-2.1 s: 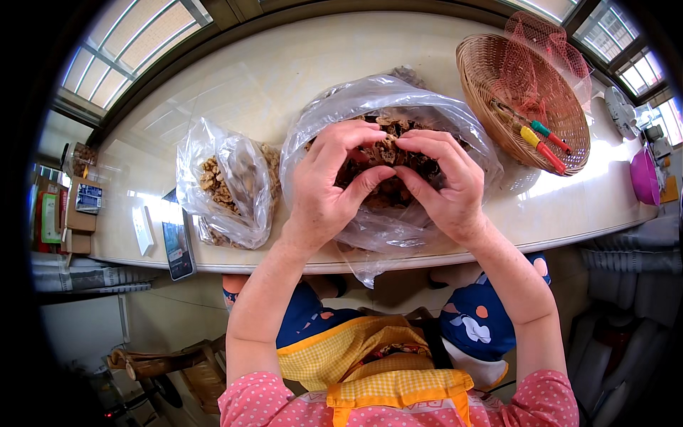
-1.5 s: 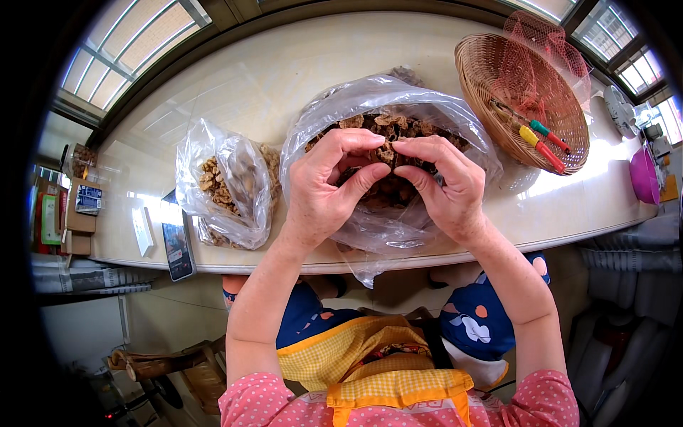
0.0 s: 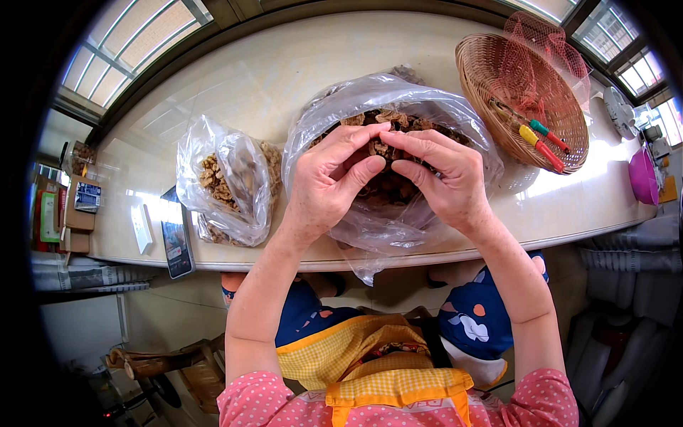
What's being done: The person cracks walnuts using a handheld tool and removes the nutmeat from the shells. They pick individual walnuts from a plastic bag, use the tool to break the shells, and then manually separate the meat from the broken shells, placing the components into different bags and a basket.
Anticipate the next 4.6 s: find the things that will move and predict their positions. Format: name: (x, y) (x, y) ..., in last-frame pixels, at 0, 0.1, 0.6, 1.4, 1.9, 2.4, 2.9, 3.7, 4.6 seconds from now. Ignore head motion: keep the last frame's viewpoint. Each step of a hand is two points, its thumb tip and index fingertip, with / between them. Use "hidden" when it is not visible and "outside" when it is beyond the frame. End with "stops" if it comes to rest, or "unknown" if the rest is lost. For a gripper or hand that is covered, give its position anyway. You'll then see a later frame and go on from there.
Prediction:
cracked walnut: (383, 148) (383, 148) (381, 147) (382, 149) (375, 146) (387, 156) (389, 155) (386, 164) (389, 150)
left hand: (382, 162)/(385, 126) (382, 160)/(384, 128) (382, 162)/(382, 131) (380, 165)/(383, 131) (360, 149)/(378, 125) (369, 152)/(376, 132) (380, 164)/(379, 136) (372, 166)/(379, 145) (374, 156)/(383, 134)
right hand: (397, 164)/(387, 136) (397, 163)/(388, 134) (395, 165)/(386, 133) (408, 164)/(396, 135) (417, 159)/(404, 134) (399, 176)/(394, 137) (400, 173)/(399, 136) (392, 183)/(397, 152) (395, 168)/(401, 135)

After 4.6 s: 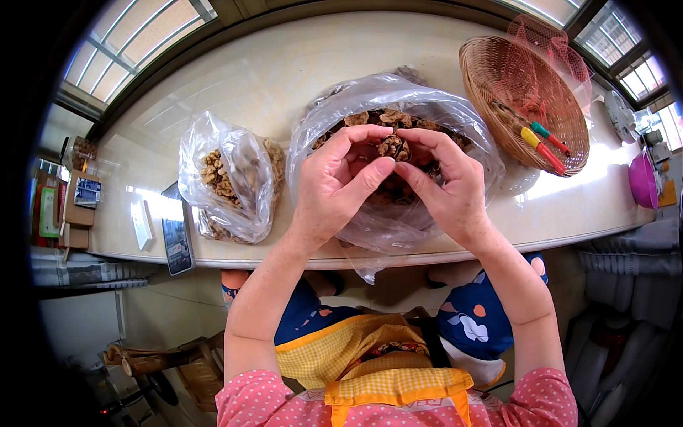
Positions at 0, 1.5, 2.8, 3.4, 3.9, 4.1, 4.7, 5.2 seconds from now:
cracked walnut: (393, 148) (398, 159) (402, 164) (399, 162) (405, 164) (403, 163) stops
left hand: (378, 154)/(387, 133) (371, 154)/(376, 143) (385, 182)/(386, 161) (385, 179)/(382, 159) (390, 184)/(388, 166) (387, 181)/(385, 162) (392, 180)/(381, 160) (387, 180)/(381, 157)
right hand: (399, 167)/(405, 134) (400, 178)/(398, 142) (406, 173)/(399, 145) (406, 170)/(400, 144) (402, 171)/(394, 149) (402, 167)/(394, 147) stops

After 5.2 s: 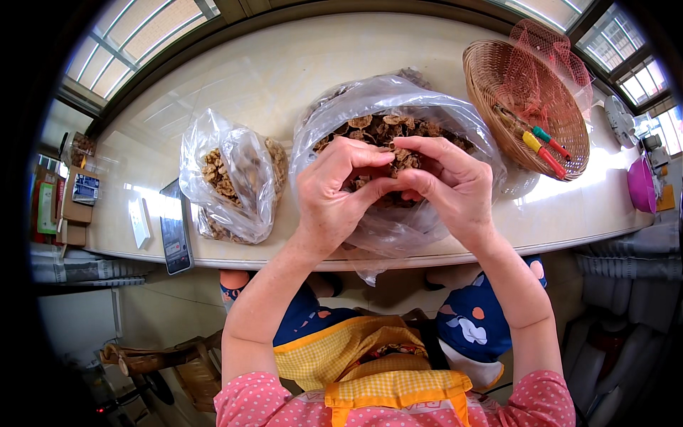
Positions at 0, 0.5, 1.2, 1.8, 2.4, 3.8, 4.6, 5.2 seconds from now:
cracked walnut: (403, 161) (404, 166) (405, 165) (408, 161) (408, 164) (389, 141) (399, 151) (400, 148)
left hand: (389, 182)/(384, 158) (389, 182)/(386, 153) (389, 182)/(389, 153) (391, 179)/(394, 146) (394, 185)/(393, 150) (378, 153)/(382, 126) (394, 171)/(391, 138) (388, 166)/(388, 134)
right hand: (402, 174)/(398, 145) (403, 180)/(403, 148) (410, 174)/(406, 145) (414, 166)/(406, 145) (414, 172)/(406, 145) (423, 157)/(414, 134) (405, 166)/(407, 153) (417, 153)/(410, 154)

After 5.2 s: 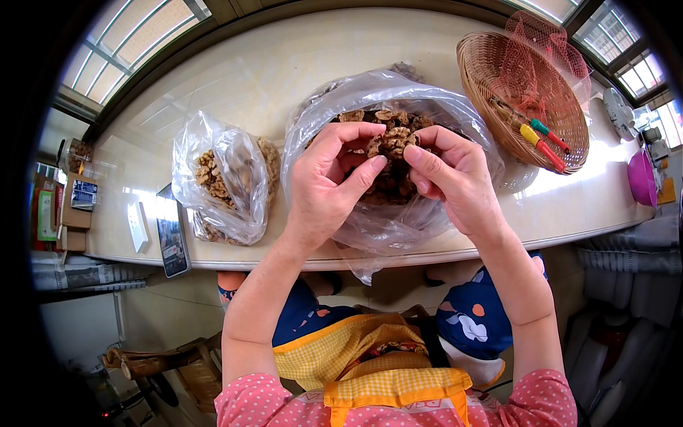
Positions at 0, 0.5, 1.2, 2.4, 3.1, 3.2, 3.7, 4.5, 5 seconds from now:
cracked walnut: (393, 144) (377, 143) (407, 147) (401, 154) (382, 148) (382, 146) (390, 153) (394, 149) (388, 145)
left hand: (381, 163)/(380, 131) (379, 160)/(375, 125) (394, 164)/(401, 131) (391, 172)/(394, 139) (384, 166)/(380, 130) (383, 164)/(380, 129) (381, 164)/(382, 139) (376, 152)/(376, 134) (374, 157)/(377, 129)
right hand: (410, 149)/(403, 150) (426, 139)/(419, 139) (420, 162)/(419, 147) (404, 166)/(407, 155) (406, 155)/(405, 151) (410, 152)/(410, 143) (401, 166)/(403, 153) (406, 163)/(406, 154) (420, 155)/(416, 126)

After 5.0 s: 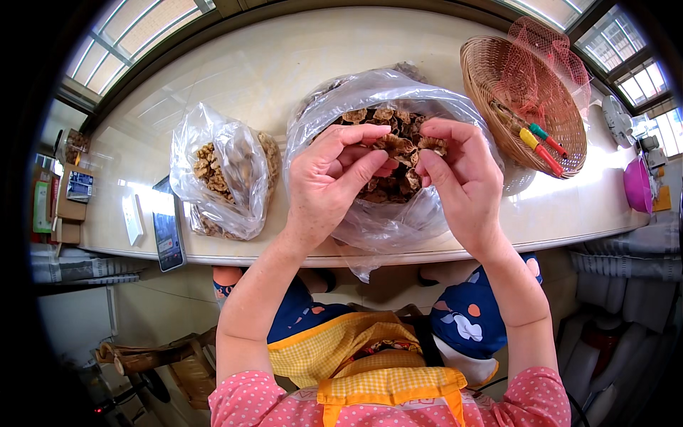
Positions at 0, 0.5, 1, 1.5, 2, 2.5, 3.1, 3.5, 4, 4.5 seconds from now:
cracked walnut: (393, 145) (400, 151) (397, 156) (398, 151) (400, 152) (393, 162) (401, 165) (394, 172) (401, 185) (400, 187)
left hand: (379, 156)/(383, 128) (389, 171)/(388, 138) (384, 173)/(385, 143) (380, 164)/(382, 145) (381, 163)/(381, 142) (378, 169)/(380, 146) (385, 176)/(387, 153) (389, 189)/(384, 158) (392, 196)/(392, 171) (390, 200)/(394, 177)
right hand: (424, 156)/(422, 127) (425, 158)/(426, 140) (417, 166)/(411, 146) (423, 161)/(419, 142) (419, 163)/(425, 137) (413, 174)/(408, 139) (419, 181)/(418, 175) (415, 191)/(412, 183) (413, 179)/(415, 172) (416, 177)/(418, 172)

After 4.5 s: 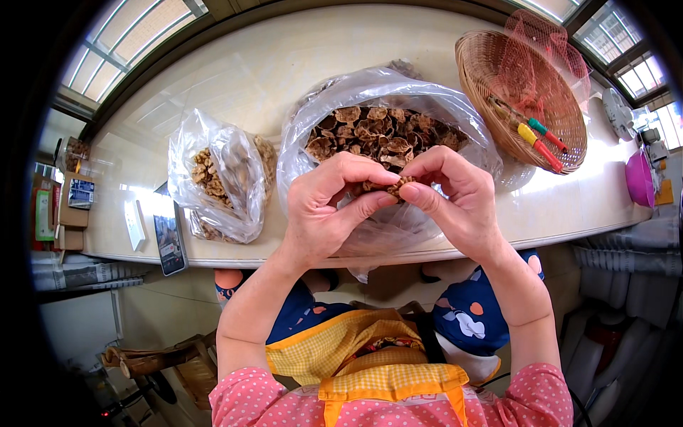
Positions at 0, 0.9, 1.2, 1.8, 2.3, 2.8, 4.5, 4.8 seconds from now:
cracked walnut: (395, 188) (394, 192) (395, 187) (385, 167) (392, 173) (400, 165) (409, 152) (406, 156)
left hand: (385, 201)/(388, 178) (388, 206)/(388, 181) (387, 203)/(387, 179) (382, 184)/(388, 154) (376, 181)/(374, 165) (360, 214)/(371, 203) (357, 200)/(375, 172) (357, 213)/(366, 197)
right hand: (410, 177)/(413, 172) (410, 178)/(405, 180) (404, 176)/(396, 180) (425, 162)/(409, 162) (399, 178)/(403, 166) (404, 175)/(410, 160) (421, 150)/(414, 143) (416, 160)/(410, 148)

